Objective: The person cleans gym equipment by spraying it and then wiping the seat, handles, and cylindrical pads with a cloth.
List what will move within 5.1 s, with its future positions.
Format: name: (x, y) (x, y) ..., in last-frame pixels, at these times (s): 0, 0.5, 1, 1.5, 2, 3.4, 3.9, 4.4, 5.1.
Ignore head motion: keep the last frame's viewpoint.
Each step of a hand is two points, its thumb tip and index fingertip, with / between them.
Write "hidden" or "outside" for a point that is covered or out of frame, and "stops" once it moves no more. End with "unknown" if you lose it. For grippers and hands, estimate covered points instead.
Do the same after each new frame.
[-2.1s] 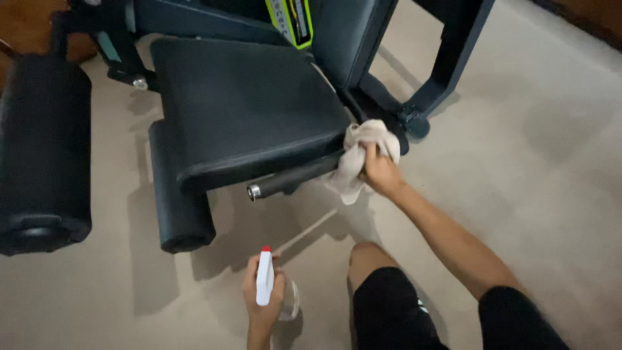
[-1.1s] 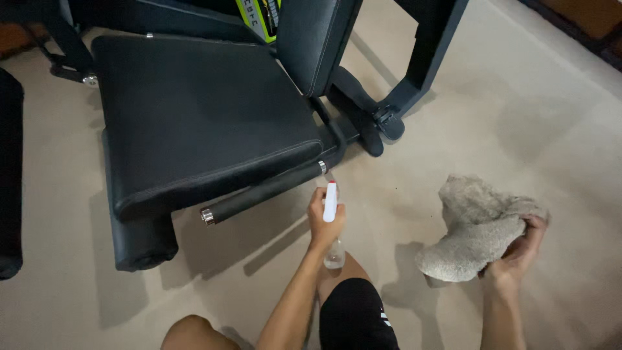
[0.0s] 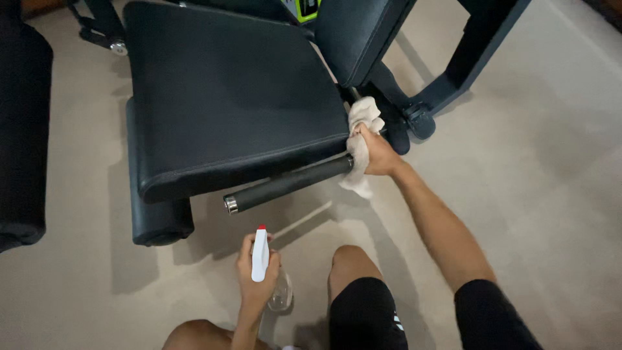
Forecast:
beige cleaning cloth: (362, 139) (386, 164) (363, 123) (372, 141) (314, 147) (243, 171) (315, 159) (279, 163) (248, 164)
clear spray bottle with white head and red nozzle: (267, 267) (259, 270) (244, 286) (239, 293) (259, 278) (252, 279) (248, 280) (252, 279) (254, 273)
left hand: (275, 254)/(272, 243) (268, 257)/(263, 246) (247, 275)/(242, 258) (243, 280)/(237, 267) (264, 266)/(261, 255) (260, 269)/(252, 257) (256, 269)/(248, 258) (258, 268)/(253, 257) (263, 264)/(256, 252)
right hand: (352, 171)/(354, 139) (378, 165)/(399, 145) (353, 117)/(357, 95) (366, 177)/(372, 135) (317, 192)/(305, 177) (236, 214)/(219, 204) (317, 199)/(311, 183) (273, 217)/(258, 188) (248, 200)/(251, 176)

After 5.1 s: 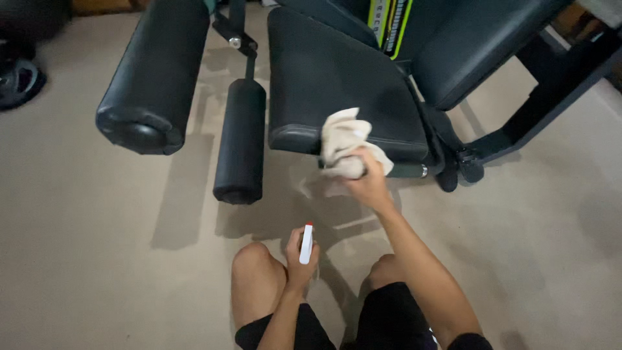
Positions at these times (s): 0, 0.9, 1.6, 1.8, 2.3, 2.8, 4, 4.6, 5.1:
beige cleaning cloth: (348, 144) (353, 138) (438, 161) (423, 153) (415, 166) (478, 218) (365, 158) (417, 169) (389, 164)
clear spray bottle with white head and red nozzle: (306, 251) (311, 250) (312, 253) (317, 251) (330, 234) (358, 210) (309, 235) (300, 240) (304, 240)
left hand: (315, 245)/(313, 232) (320, 241)/(320, 231) (322, 243)/(322, 235) (326, 242)/(326, 233) (342, 227)/(343, 216) (366, 199)/(362, 185) (314, 225)/(314, 210) (309, 226)/(306, 212) (313, 228)/(312, 215)
right hand: (337, 175)/(348, 154) (351, 177)/(345, 168) (403, 155)/(412, 140) (393, 154)/(397, 142) (414, 167)/(419, 154) (511, 223)/(522, 210) (313, 157)/(314, 141) (383, 157)/(384, 150) (355, 179)/(362, 167)

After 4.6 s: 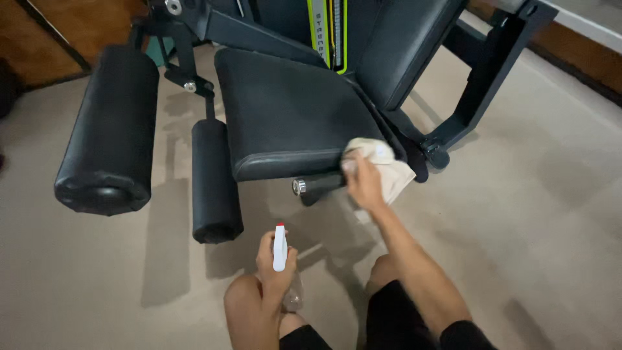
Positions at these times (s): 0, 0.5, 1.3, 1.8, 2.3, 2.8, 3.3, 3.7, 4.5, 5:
beige cleaning cloth: (379, 169) (354, 171) (307, 157) (334, 154) (290, 173) (292, 138) (304, 161) (265, 141) (402, 159) (439, 204)
clear spray bottle with white head and red nozzle: (285, 262) (289, 262) (284, 272) (279, 271) (285, 270) (277, 277) (273, 272) (283, 273) (291, 272) (301, 266)
left hand: (290, 247)/(285, 234) (296, 248)/(292, 235) (289, 260)/(285, 248) (284, 261)/(280, 247) (292, 261)/(282, 247) (283, 271)/(275, 257) (280, 263)/(273, 249) (287, 260)/(282, 249) (296, 262)/(287, 249) (305, 256)/(302, 242)
right hand: (346, 165)/(346, 158) (326, 191)/(331, 179) (273, 178)/(276, 162) (331, 168)/(342, 148) (300, 196)/(294, 187) (257, 147)/(262, 122) (291, 151)/(294, 129) (261, 167)/(258, 149) (404, 172)/(418, 151) (456, 203)/(474, 202)

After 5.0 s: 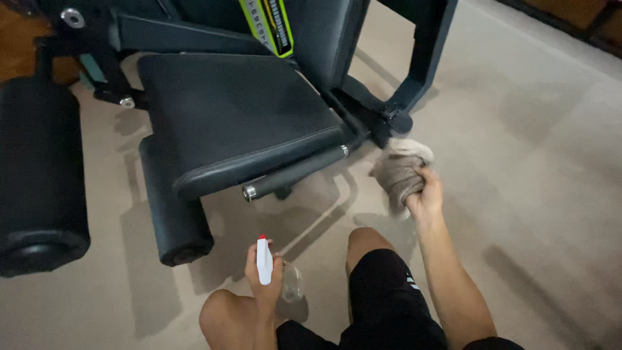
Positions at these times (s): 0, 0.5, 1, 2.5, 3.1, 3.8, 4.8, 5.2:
beige cleaning cloth: (401, 173) (382, 130) (333, 123) (382, 219) (378, 219) (393, 220) (312, 240) (212, 276)
clear spray bottle with white head and red nozzle: (274, 268) (274, 276) (267, 287) (233, 287) (129, 284) (97, 301) (119, 314) (70, 315)
left hand: (276, 257)/(271, 244) (275, 264)/(271, 249) (268, 275)/(262, 261) (227, 275)/(218, 279) (120, 270)/(109, 271) (79, 290)/(66, 291) (111, 295)/(102, 294) (69, 303)/(52, 294)
right hand: (416, 169)/(434, 164) (368, 154)/(391, 149) (321, 118)/(342, 119) (408, 204)/(398, 185) (396, 201)/(394, 188) (362, 206)/(396, 233) (312, 255)/(324, 240) (211, 269)/(219, 250)

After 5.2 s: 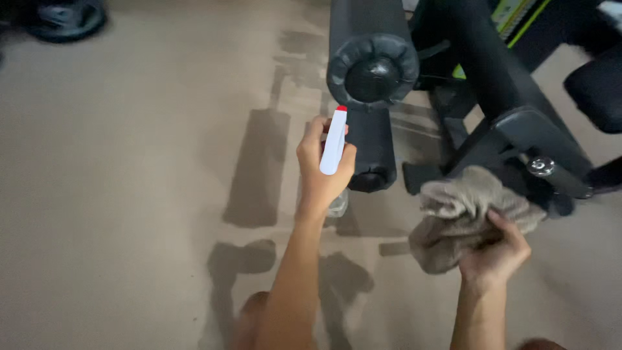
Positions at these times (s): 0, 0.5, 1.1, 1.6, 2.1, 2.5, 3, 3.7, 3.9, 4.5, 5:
beige cleaning cloth: (466, 216) (465, 150) (464, 164) (507, 177) (492, 173) (485, 176) (470, 161) (385, 104) (397, 91) (368, 92) (375, 109)
clear spray bottle with white head and red nozzle: (334, 158) (327, 166) (355, 151) (356, 217) (349, 226) (351, 240) (344, 182) (299, 137) (286, 133) (290, 116) (298, 117)
left hand: (343, 147)/(342, 128) (334, 160)/(332, 152) (369, 132)/(363, 126) (365, 206)/(359, 197) (358, 218)/(352, 213) (363, 233)/(360, 227) (356, 170)/(350, 161) (316, 126)/(311, 119) (302, 121)/(300, 111) (301, 106)/(296, 97) (311, 107)/(312, 94)
right hand: (492, 209)/(500, 196) (473, 144)/(504, 126) (470, 158)/(494, 151) (514, 165)/(553, 159) (504, 161)/(538, 160) (494, 165)/(513, 166) (462, 163)/(495, 149) (359, 128)/(358, 103) (345, 115)/(368, 76) (336, 109)/(336, 95) (350, 147)/(350, 134)

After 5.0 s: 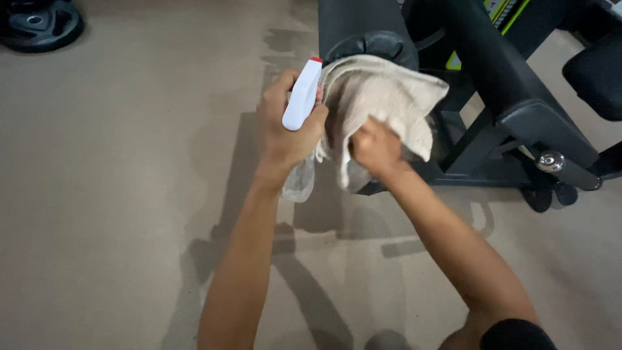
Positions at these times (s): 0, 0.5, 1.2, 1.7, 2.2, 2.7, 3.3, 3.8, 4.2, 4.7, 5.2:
beige cleaning cloth: (377, 107) (386, 96) (384, 135) (368, 129) (361, 120) (370, 95) (367, 115) (420, 130) (391, 122) (367, 153) (355, 189)
clear spray bottle with white head and red nozzle: (301, 121) (297, 121) (296, 119) (295, 117) (289, 112) (294, 117) (292, 123) (303, 149) (310, 168) (310, 199) (313, 216)
left hand: (314, 109)/(315, 96) (311, 110)/(309, 96) (312, 105)/(312, 91) (310, 103)/(310, 91) (303, 97)/(301, 84) (308, 103)/(310, 86) (308, 110)/(307, 97) unknown
right hand: (352, 148)/(351, 134) (352, 135)/(356, 130) (347, 143)/(351, 136) (355, 131)/(360, 120) (346, 130)/(351, 110) (344, 118)/(355, 130) (356, 147)/(361, 142) (474, 114)/(503, 114) (381, 143)/(378, 135) (362, 165)/(361, 163) (348, 198)/(353, 201)

